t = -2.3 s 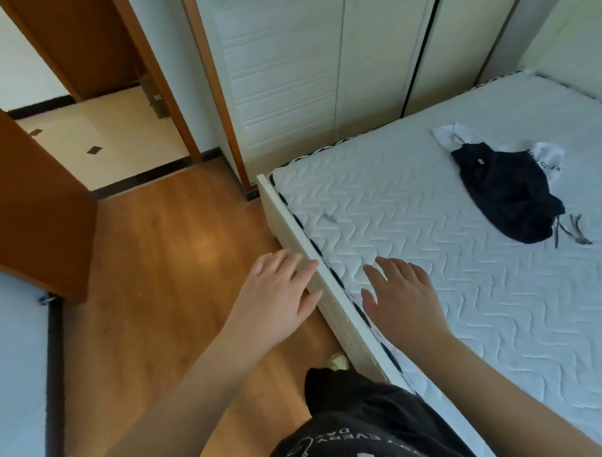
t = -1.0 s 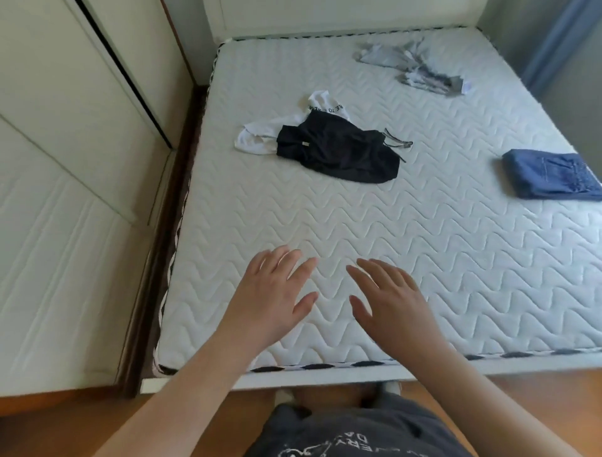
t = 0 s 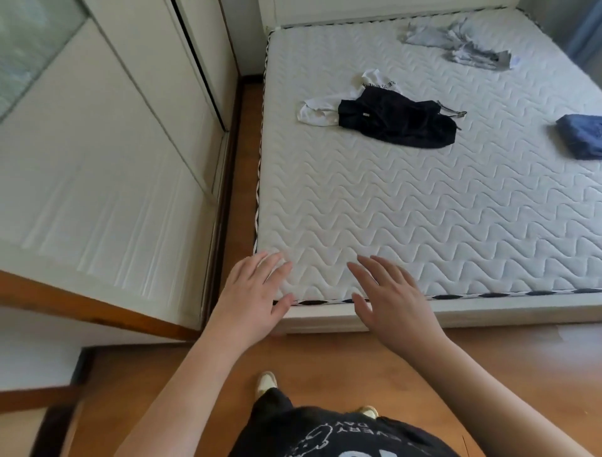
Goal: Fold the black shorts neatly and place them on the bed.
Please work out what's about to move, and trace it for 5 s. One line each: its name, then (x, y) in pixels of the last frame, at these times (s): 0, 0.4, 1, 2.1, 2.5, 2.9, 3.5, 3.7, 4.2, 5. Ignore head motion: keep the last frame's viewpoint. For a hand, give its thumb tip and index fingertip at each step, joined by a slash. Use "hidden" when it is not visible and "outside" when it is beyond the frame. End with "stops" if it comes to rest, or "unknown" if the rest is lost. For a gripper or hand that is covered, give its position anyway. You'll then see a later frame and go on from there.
left hand: (291, 292)/(286, 266) (137, 291)/(147, 267) (181, 211)/(191, 199) (264, 125)/(282, 122) (263, 104)/(282, 99) (264, 88)/(281, 87) (285, 59)/(299, 57) (297, 54)/(311, 52) (324, 71)/(338, 66) (361, 127)/(379, 120)
right hand: (357, 295)/(355, 268) (205, 285)/(214, 264) (228, 218)/(243, 206) (277, 151)/(296, 144) (270, 126)/(291, 125) (274, 99)/(293, 97) (306, 75)/(323, 65) (315, 63)/(332, 54) (331, 68)/(347, 61) (369, 126)/(382, 120)

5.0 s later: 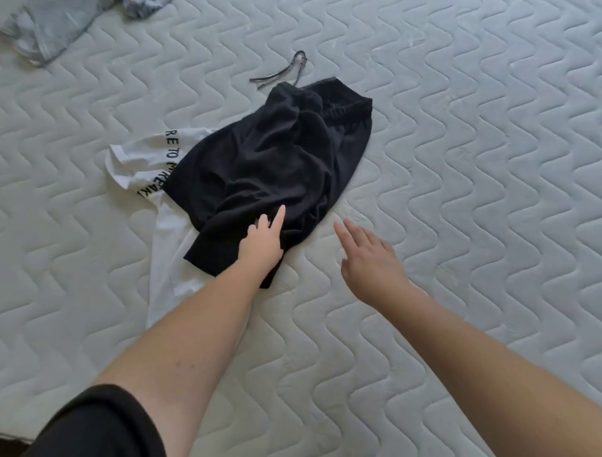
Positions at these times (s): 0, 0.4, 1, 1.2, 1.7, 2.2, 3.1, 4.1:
black shorts: (273, 174) (291, 183) (318, 275) (341, 312) (366, 373) outside outside outside
left hand: (278, 247)/(280, 206) (317, 268)/(324, 255) (350, 410)/(350, 388) (329, 317)/(319, 304) (405, 421)/(387, 387) outside outside unknown
right hand: (346, 253)/(339, 217) (350, 241)/(357, 220) (375, 309)/(362, 291) (399, 354)/(385, 353) outside/(451, 447) outside unknown

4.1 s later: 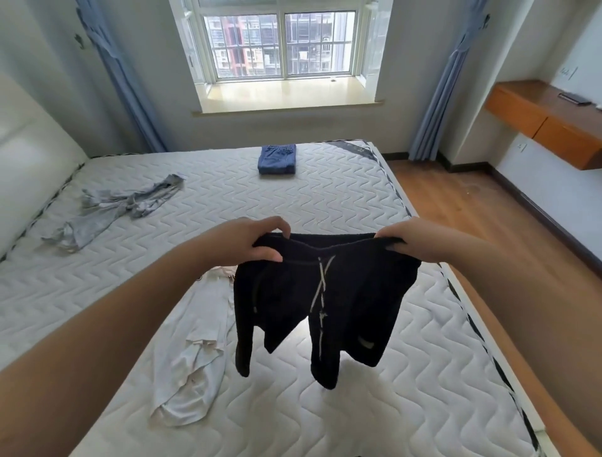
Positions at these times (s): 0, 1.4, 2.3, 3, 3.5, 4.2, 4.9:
black shorts: (322, 297) (305, 248) (311, 271) (291, 263) (302, 260) (306, 264) (312, 268)
left hand: (282, 254)/(287, 237) (234, 200)/(212, 196) (257, 180)/(257, 156) (224, 212)/(224, 206) (215, 191)/(224, 188) (286, 188)/(295, 198) (321, 217)/(299, 182)
right hand: (386, 244)/(373, 243) (389, 180)/(389, 175) (363, 196)/(353, 187) (371, 220)/(372, 218) (374, 188)/(364, 188) (319, 203)/(305, 199) (357, 185)/(309, 190)

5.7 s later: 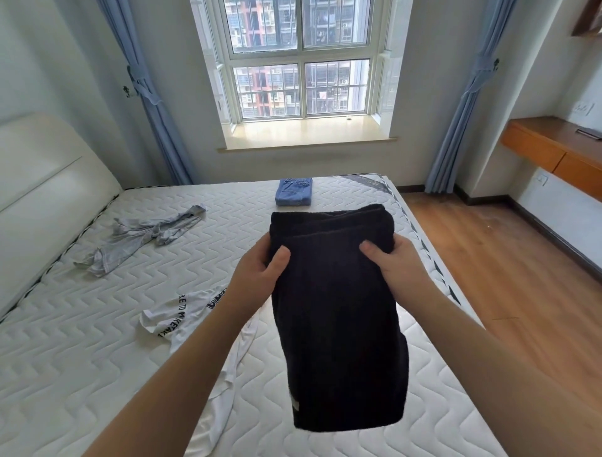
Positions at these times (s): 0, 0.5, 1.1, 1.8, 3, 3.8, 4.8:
black shorts: (339, 316) (341, 299) (340, 324) (313, 309) (313, 309) (394, 373) (364, 435)
left hand: (293, 244)/(294, 228) (305, 246)/(308, 222) (311, 294)/(316, 243) (329, 269)/(324, 254) (266, 261)/(267, 246) (322, 363)/(316, 345) (288, 455)/(279, 450)
right hand: (355, 243)/(357, 236) (355, 242)/(358, 235) (326, 263)/(329, 247) (358, 319)/(351, 302) (416, 317)/(410, 306) (490, 362)/(483, 342) (404, 375)/(397, 366)

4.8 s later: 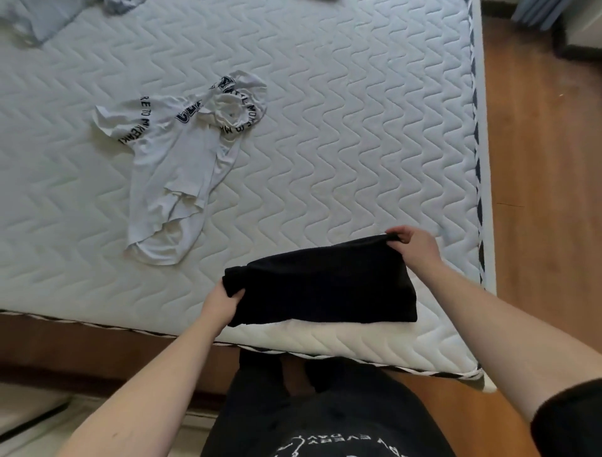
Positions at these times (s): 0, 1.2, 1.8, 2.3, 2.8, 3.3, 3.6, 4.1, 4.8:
black shorts: (325, 285) (275, 251) (291, 258) (291, 262) (293, 259) (291, 258) (292, 254) stops
left hand: (245, 287)/(238, 279) (230, 233)/(227, 221) (307, 219)/(318, 206) (297, 237)/(306, 233) (315, 219)/(315, 221) (303, 206)/(305, 201) (307, 194)/(304, 197) stops
right hand: (388, 245)/(383, 235) (330, 209)/(329, 206) (346, 248)/(348, 243) (356, 239)/(355, 248) (349, 237)/(357, 237) (351, 226)/(356, 235) (355, 217)/(362, 216) (355, 214)/(362, 205) (356, 219)/(359, 210)

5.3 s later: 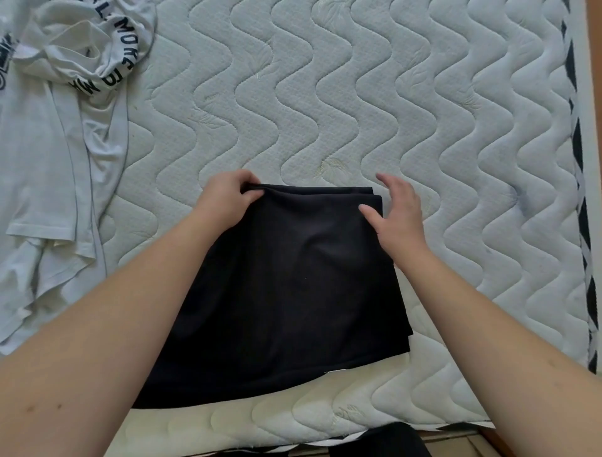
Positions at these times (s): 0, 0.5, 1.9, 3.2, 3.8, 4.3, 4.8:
black shorts: (268, 300) (270, 302) (248, 328) (295, 310) (318, 299) (295, 335) (217, 353)
left hand: (260, 191)/(260, 188) (255, 223)/(244, 218) (284, 282)/(266, 249) (342, 311)/(340, 276) (331, 294)/(325, 258) (259, 264)/(244, 232) (232, 297)/(229, 263)
right hand: (362, 205)/(376, 176) (352, 214)/(350, 204) (308, 277)/(302, 245) (424, 248)/(432, 247) (450, 253)/(448, 241) (405, 278)/(390, 247) (271, 289)/(256, 257)

